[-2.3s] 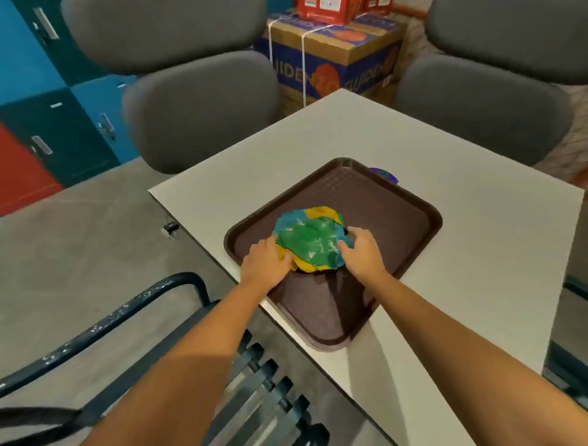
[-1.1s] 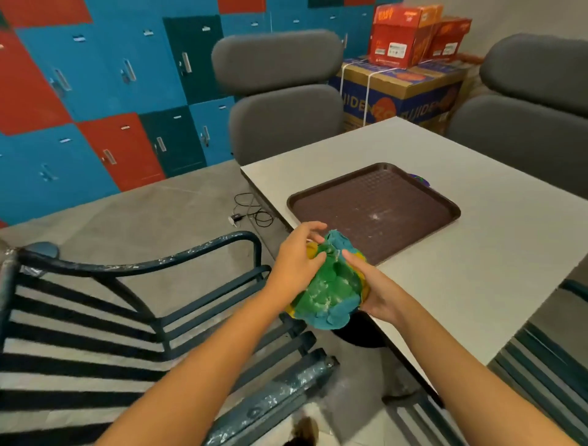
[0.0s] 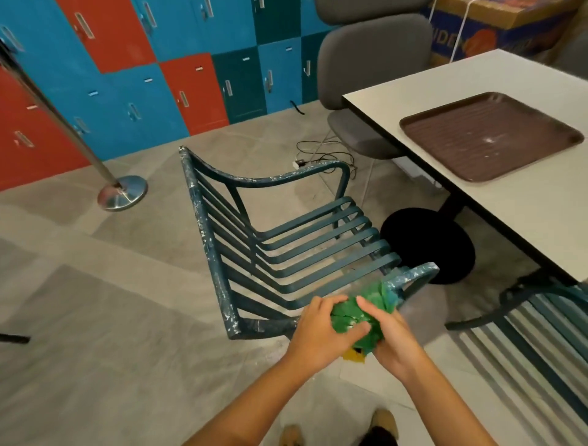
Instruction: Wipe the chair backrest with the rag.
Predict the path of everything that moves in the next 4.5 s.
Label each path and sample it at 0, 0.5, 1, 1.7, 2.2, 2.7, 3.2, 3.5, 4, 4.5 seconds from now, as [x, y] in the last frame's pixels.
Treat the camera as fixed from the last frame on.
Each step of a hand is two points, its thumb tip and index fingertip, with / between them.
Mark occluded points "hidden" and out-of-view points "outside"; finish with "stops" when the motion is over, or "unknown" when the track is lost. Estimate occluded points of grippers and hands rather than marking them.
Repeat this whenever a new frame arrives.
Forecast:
green, blue and yellow rag: [362, 320] [336, 355] [300, 347] [280, 350] [278, 353] [269, 355] [263, 352] [281, 352] [270, 352] [270, 347]
left hand: [370, 324]/[349, 294] [330, 361]/[324, 353] [260, 357]/[251, 342] [241, 337]/[234, 317] [237, 335]/[235, 316] [238, 336]/[237, 317] [238, 336]/[235, 315] stops
right hand: [353, 300]/[349, 293] [322, 340]/[331, 324] [289, 330]/[287, 313] [267, 320]/[268, 313] [265, 328]/[266, 319] [258, 322]/[258, 315] [252, 324]/[250, 314] [273, 327]/[271, 320] [260, 321]/[259, 313] [258, 319]/[256, 312]

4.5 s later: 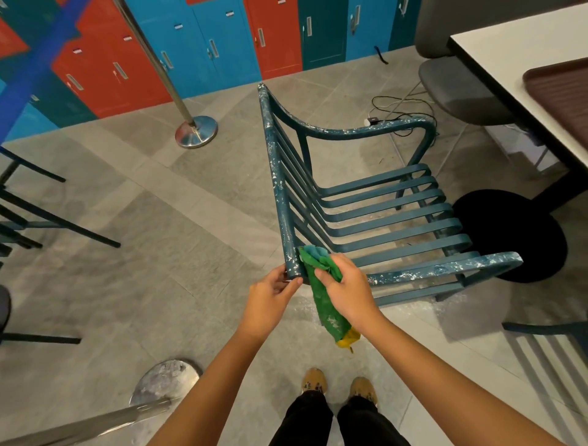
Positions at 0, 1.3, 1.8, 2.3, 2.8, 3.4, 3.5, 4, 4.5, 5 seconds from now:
green, blue and yellow rag: [324, 295] [346, 301] [347, 298] [337, 300] [359, 292] [357, 282] [360, 281] [344, 280] [366, 282] [370, 278]
left hand: [299, 276]/[294, 256] [312, 275]/[304, 268] [315, 276]/[308, 274] [313, 276]/[307, 280] [315, 275]/[305, 276] [317, 277]/[315, 288] [317, 277]/[315, 286] [320, 276]/[320, 286] [319, 277]/[323, 296] [319, 275]/[321, 285]
right hand: [317, 267]/[316, 260] [343, 285]/[346, 274] [344, 285]/[344, 280] [330, 277]/[330, 273] [355, 282]/[358, 278] [357, 294]/[360, 276] [359, 292]/[362, 275] [348, 294]/[347, 269] [364, 286]/[365, 268] [377, 293]/[372, 269]

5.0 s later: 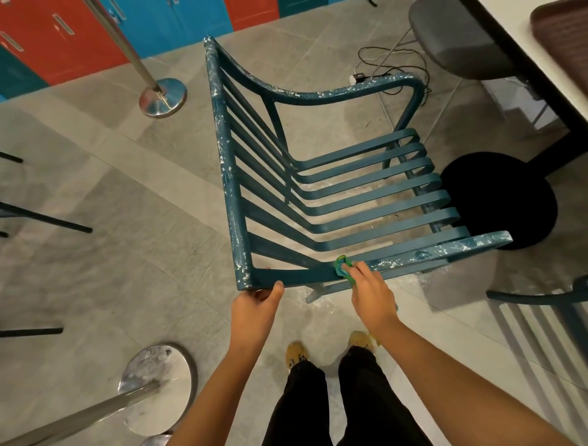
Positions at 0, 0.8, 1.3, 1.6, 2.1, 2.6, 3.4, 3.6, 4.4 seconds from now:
green, blue and yellow rag: [345, 269] [349, 269] [342, 271] [361, 267] [340, 275] [332, 279] [355, 266] [360, 266] [379, 262]
left hand: [280, 278]/[281, 292] [278, 277]/[277, 285] [280, 277]/[278, 281] [308, 292]/[304, 291] [327, 271]/[316, 249] [317, 268]/[312, 258] [344, 270]/[332, 256] [344, 270]/[334, 256] [344, 264]/[335, 256]
right hand: [352, 286]/[347, 259] [355, 284]/[353, 260] [352, 286]/[345, 260] [369, 279]/[364, 257] [352, 295]/[340, 261] [334, 286]/[331, 264] [364, 284]/[354, 261] [371, 283]/[361, 262] [396, 277]/[380, 257]

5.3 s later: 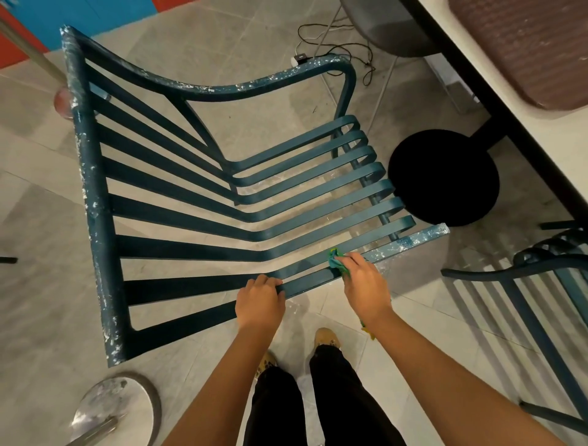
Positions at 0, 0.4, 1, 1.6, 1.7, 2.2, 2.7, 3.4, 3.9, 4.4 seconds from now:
green, blue and yellow rag: [337, 263] [307, 287] [320, 266] [359, 256] [335, 264] [363, 263] [342, 270] [350, 259] [371, 246] [387, 244]
left hand: [284, 284]/[278, 273] [284, 284]/[278, 271] [306, 279]/[299, 268] [302, 282]/[297, 269] [302, 280]/[298, 268] [303, 280]/[300, 269] [314, 276]/[310, 267] [329, 272]/[323, 262] stops
right hand: [346, 274]/[339, 254] [307, 317]/[305, 291] [331, 277]/[322, 254] [361, 262]/[359, 238] [341, 277]/[336, 252] [374, 271]/[366, 251] [366, 311]/[350, 282] [368, 270]/[355, 247] [385, 261]/[370, 240] [402, 258]/[390, 236]

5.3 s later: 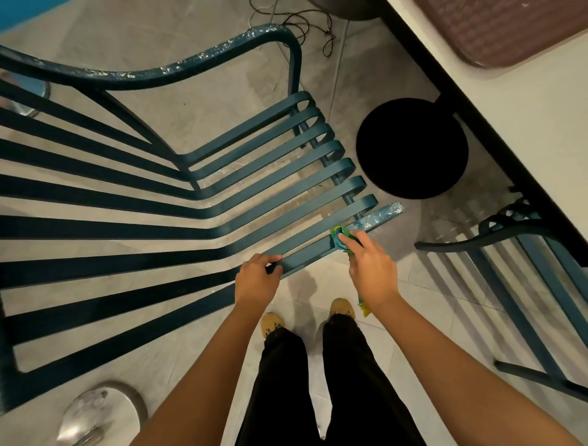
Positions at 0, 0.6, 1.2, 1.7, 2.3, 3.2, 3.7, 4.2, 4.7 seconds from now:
green, blue and yellow rag: [342, 240] [345, 227] [343, 241] [334, 241] [371, 222] [391, 222] [368, 217] [392, 209] [378, 212]
left hand: [281, 265]/[278, 256] [297, 257]/[293, 248] [300, 255]/[298, 245] [301, 254]/[297, 246] [302, 250]/[300, 243] [330, 236]/[327, 228] [336, 230]/[333, 224] [336, 229]/[334, 224] [351, 224]/[348, 219]
right hand: [354, 265]/[342, 242] [359, 238]/[348, 219] [348, 256]/[329, 233] [344, 252]/[323, 227] [378, 239]/[365, 209] [395, 226]/[390, 202] [382, 227]/[370, 207] [397, 209]/[395, 203] [389, 221]/[381, 200]

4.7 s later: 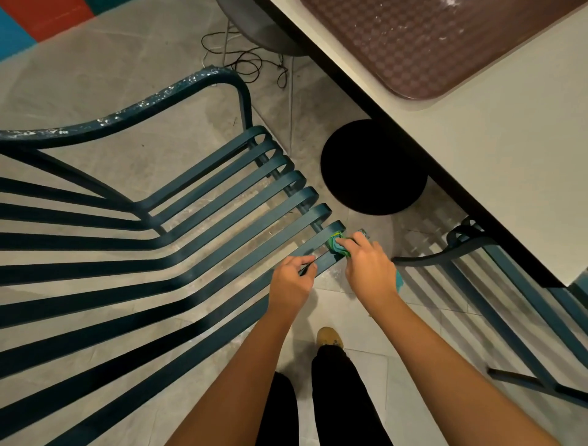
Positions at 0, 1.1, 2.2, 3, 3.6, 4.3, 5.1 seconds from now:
green, blue and yellow rag: [340, 246] [364, 238] [363, 263] [383, 265] [366, 233] [370, 239] [402, 247]
left hand: [314, 263]/[311, 256] [318, 259]/[318, 249] [326, 253]/[328, 245] [327, 249]/[330, 244] [333, 246]/[334, 239] [334, 247]/[335, 239] [326, 249]/[326, 243]
right hand: [351, 254]/[341, 232] [370, 239]/[361, 226] [357, 258]/[354, 237] [378, 238]/[370, 225] [373, 237]/[358, 224] [372, 244]/[365, 228] [365, 238]/[345, 223]

